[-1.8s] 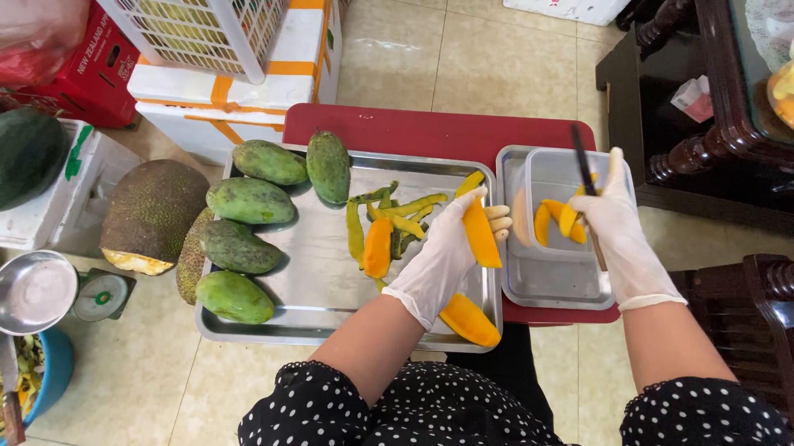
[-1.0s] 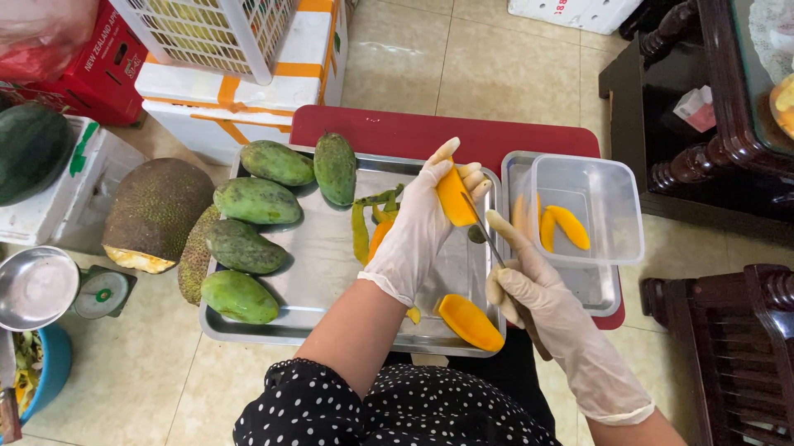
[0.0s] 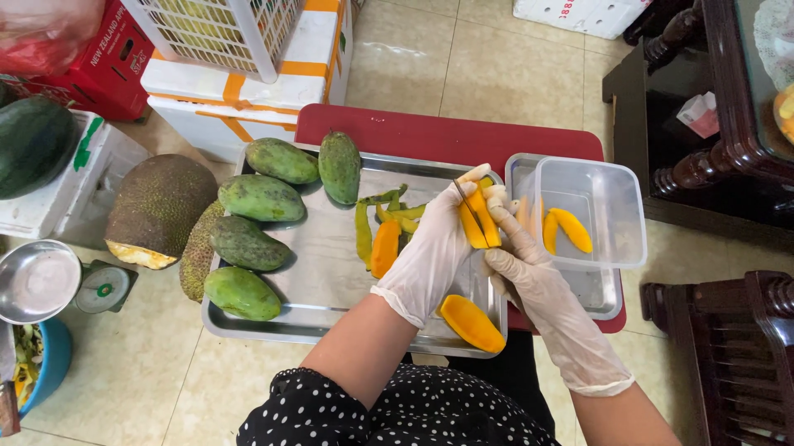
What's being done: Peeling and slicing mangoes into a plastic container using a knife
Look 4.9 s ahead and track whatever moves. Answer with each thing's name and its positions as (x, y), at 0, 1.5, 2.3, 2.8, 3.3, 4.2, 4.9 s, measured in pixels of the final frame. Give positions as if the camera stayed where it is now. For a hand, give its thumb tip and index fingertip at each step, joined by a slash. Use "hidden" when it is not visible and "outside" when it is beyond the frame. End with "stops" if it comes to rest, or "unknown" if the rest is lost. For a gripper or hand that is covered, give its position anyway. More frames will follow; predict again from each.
knife with dark blade and wooden handle: (491, 251) (495, 225) (501, 234) (505, 222) (509, 209) (527, 216) (510, 231)
narrow peeled mango piece: (478, 219) (473, 222) (471, 229) (484, 227) (469, 223) (470, 216) (495, 226)
left hand: (478, 186)/(487, 166) (477, 186)/(501, 165) (506, 235)/(495, 212) (512, 238)/(503, 220) (514, 233)/(504, 209) (473, 184)/(473, 192) (494, 194)/(471, 208)
right hand: (488, 250)/(493, 206) (487, 247)/(499, 182) (496, 262)/(509, 187) (494, 239)/(514, 182) (493, 227)/(510, 188) (503, 212)/(513, 184) (488, 223)/(498, 208)

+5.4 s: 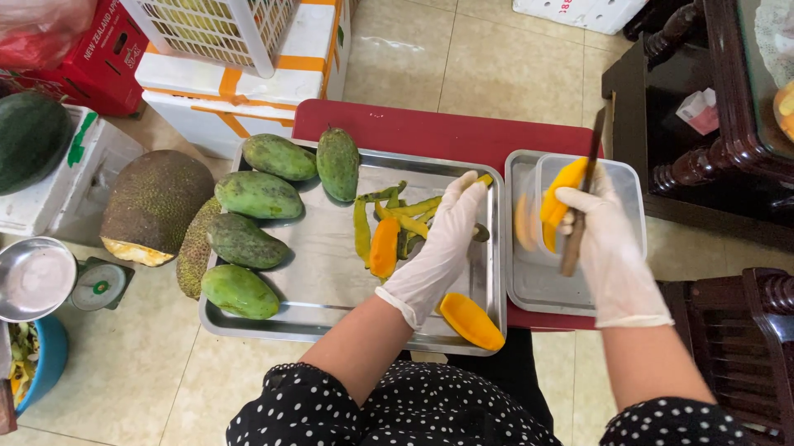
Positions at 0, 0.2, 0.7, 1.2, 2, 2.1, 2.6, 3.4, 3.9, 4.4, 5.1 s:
knife with dark blade and wooden handle: (583, 195) (588, 205) (598, 204) (560, 245) (551, 244) (542, 247) (489, 276) (479, 275) (476, 255) (493, 246) (485, 250)
narrow peeled mango piece: (562, 192) (567, 206) (556, 209) stops
broad peeled mango cheek: (471, 321) (471, 321) (471, 321) (481, 328) (470, 282) (468, 253) (452, 197) (441, 191) (455, 205) (461, 183) (461, 202)
left hand: (485, 184)/(476, 174) (471, 210)/(469, 198) (477, 262)/(481, 244) (467, 331)/(485, 306) (486, 290)/(482, 260) (484, 256)/(478, 230) (450, 168)/(451, 158) (444, 163)/(439, 148) (467, 177)/(462, 164) (437, 131)/(448, 116) (454, 148)/(465, 143)
right hand: (556, 191)/(581, 161) (559, 205)/(603, 174) (572, 201)/(615, 168) (534, 254)/(547, 206) (546, 238)/(550, 199) (537, 241)/(538, 198) (482, 268)/(480, 230) (471, 274)/(480, 227) (468, 265)/(483, 206) (486, 256)/(500, 190) (470, 260)/(481, 193)

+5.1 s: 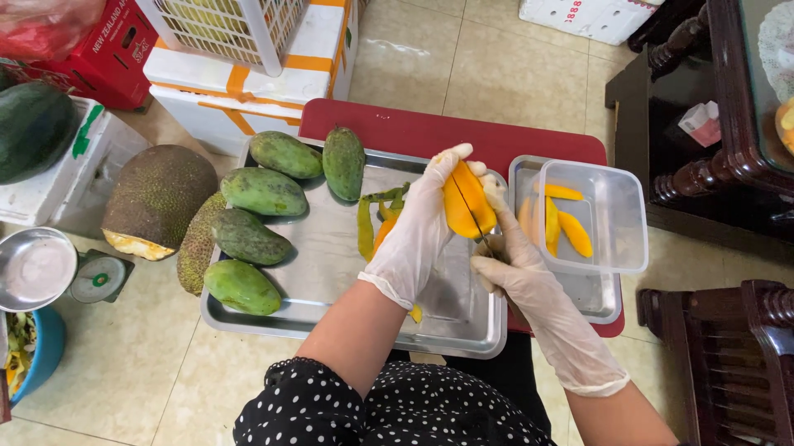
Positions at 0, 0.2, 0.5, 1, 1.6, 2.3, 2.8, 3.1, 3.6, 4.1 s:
knife with dark blade and wooden handle: (489, 250) (486, 245) (491, 255) (482, 241) (487, 232) (507, 233) (529, 207) (586, 180) (593, 219) (610, 240)
broad peeled mango cheek: (468, 201) (472, 209) (466, 202) (475, 217) (481, 227) (486, 245) (509, 234) (522, 213) (583, 210) (603, 222)
left hand: (460, 149)/(471, 145) (468, 162)/(472, 159) (470, 160)/(480, 159) (491, 176)/(492, 177) (481, 190)/(488, 192) (507, 249)/(504, 233) (536, 241)/(539, 217) (553, 217)/(543, 184) (618, 165)/(579, 181) (629, 177)/(596, 188)
right hand: (473, 260)/(485, 194) (469, 259)/(495, 185) (479, 270)/(496, 203) (472, 247)/(495, 180) (483, 242)/(501, 180) (515, 256)/(501, 187) (529, 236)/(518, 186) (568, 196)/(568, 158) (574, 208)/(576, 197) (581, 220)/(594, 204)

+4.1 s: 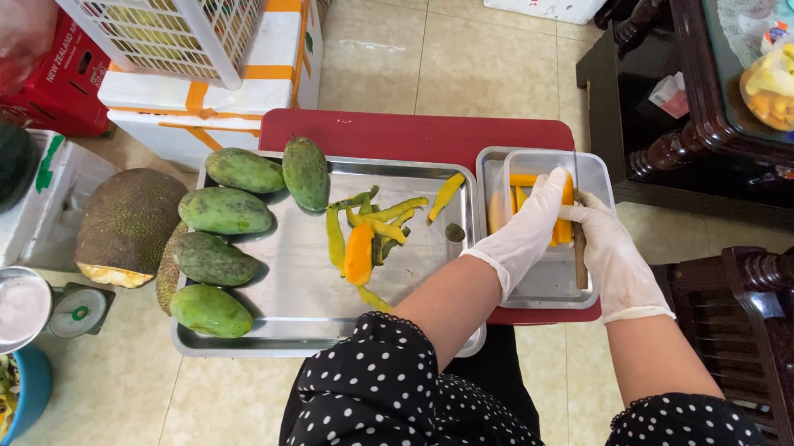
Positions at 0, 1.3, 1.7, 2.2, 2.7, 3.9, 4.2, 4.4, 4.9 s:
knife with dark blade and wooden handle: (578, 223) (488, 264) (487, 271) (479, 273) (453, 237) (475, 244) (439, 250) stops
broad peeled mango cheek: (562, 208) (537, 217) stops
green mango: (305, 175) (307, 168) (311, 166) (319, 165) (429, 206) (408, 200) (406, 204) (406, 207) (406, 213)
left hand: (579, 161)/(556, 174) (327, 173)/(277, 146) (338, 168)/(274, 137) (343, 172)/(300, 152) (433, 237)/(444, 173) (385, 166)/(399, 182) (380, 168)/(395, 190) (385, 170)/(402, 190) (387, 179)/(408, 200)
right hand: (548, 206)/(560, 188) (481, 267)/(493, 218) (479, 277)/(483, 229) (472, 278)/(474, 236) (450, 199)/(421, 217) (452, 235)/(464, 176) (426, 268)/(441, 196) (417, 267)/(433, 198) (409, 258)/(427, 187)

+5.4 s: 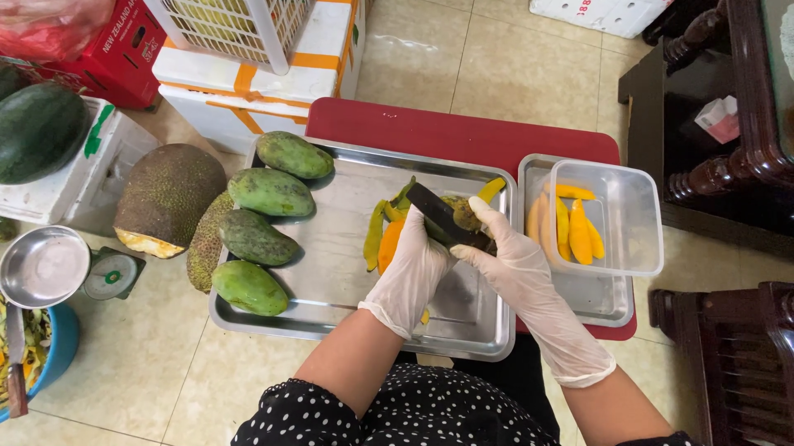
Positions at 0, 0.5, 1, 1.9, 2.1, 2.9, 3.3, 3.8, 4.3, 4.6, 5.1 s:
knife with dark blade and wooden handle: (478, 238) (481, 237) (479, 242) (476, 251) (476, 252) (477, 249) (484, 254) (490, 248) (488, 242) stops
green mango: (450, 221) (442, 222) (443, 225) (443, 235) (447, 241) (440, 241) (435, 237) (441, 239) (444, 246) stops
left hand: (436, 182)/(445, 201) (429, 180)/(439, 202) (426, 180)/(441, 201) (438, 192)/(447, 207) (443, 200)/(456, 215) (442, 190)/(452, 206) (438, 189)/(448, 206) (442, 195)/(451, 205) (442, 204)/(448, 209) (450, 207)/(460, 203) (448, 218)/(457, 203)
right hand: (453, 250)/(474, 194) (458, 247)/(466, 201) (457, 249)/(458, 210) (451, 256)/(472, 194) (450, 254)/(472, 192) (455, 258)/(472, 199) (470, 270)/(483, 211) (475, 257)/(489, 204) (472, 247)/(482, 198) (472, 246)/(480, 200) (471, 240)/(476, 199)

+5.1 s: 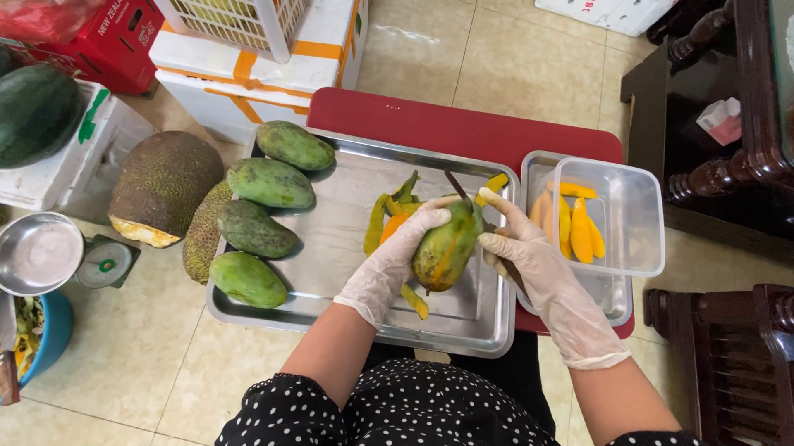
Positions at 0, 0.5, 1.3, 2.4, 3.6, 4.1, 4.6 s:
knife with dark blade and wooden handle: (491, 235) (488, 235) (478, 235) (473, 270) (477, 254) (476, 245) (489, 233)
green mango: (447, 245) (440, 247) (428, 249) (410, 213) (421, 221) (419, 220) (426, 223)
left hand: (451, 211)/(460, 196) (444, 217)/(452, 211) (430, 216)/(437, 210) (394, 186)/(415, 196) (414, 181)/(428, 194) (411, 176)/(424, 185) (418, 182)/(433, 188)
right hand: (474, 234)/(480, 193) (473, 235)/(476, 197) (464, 223)/(461, 198) (457, 281)/(464, 223) (456, 257)/(466, 203) (454, 247)/(464, 199) (482, 228)/(481, 192)

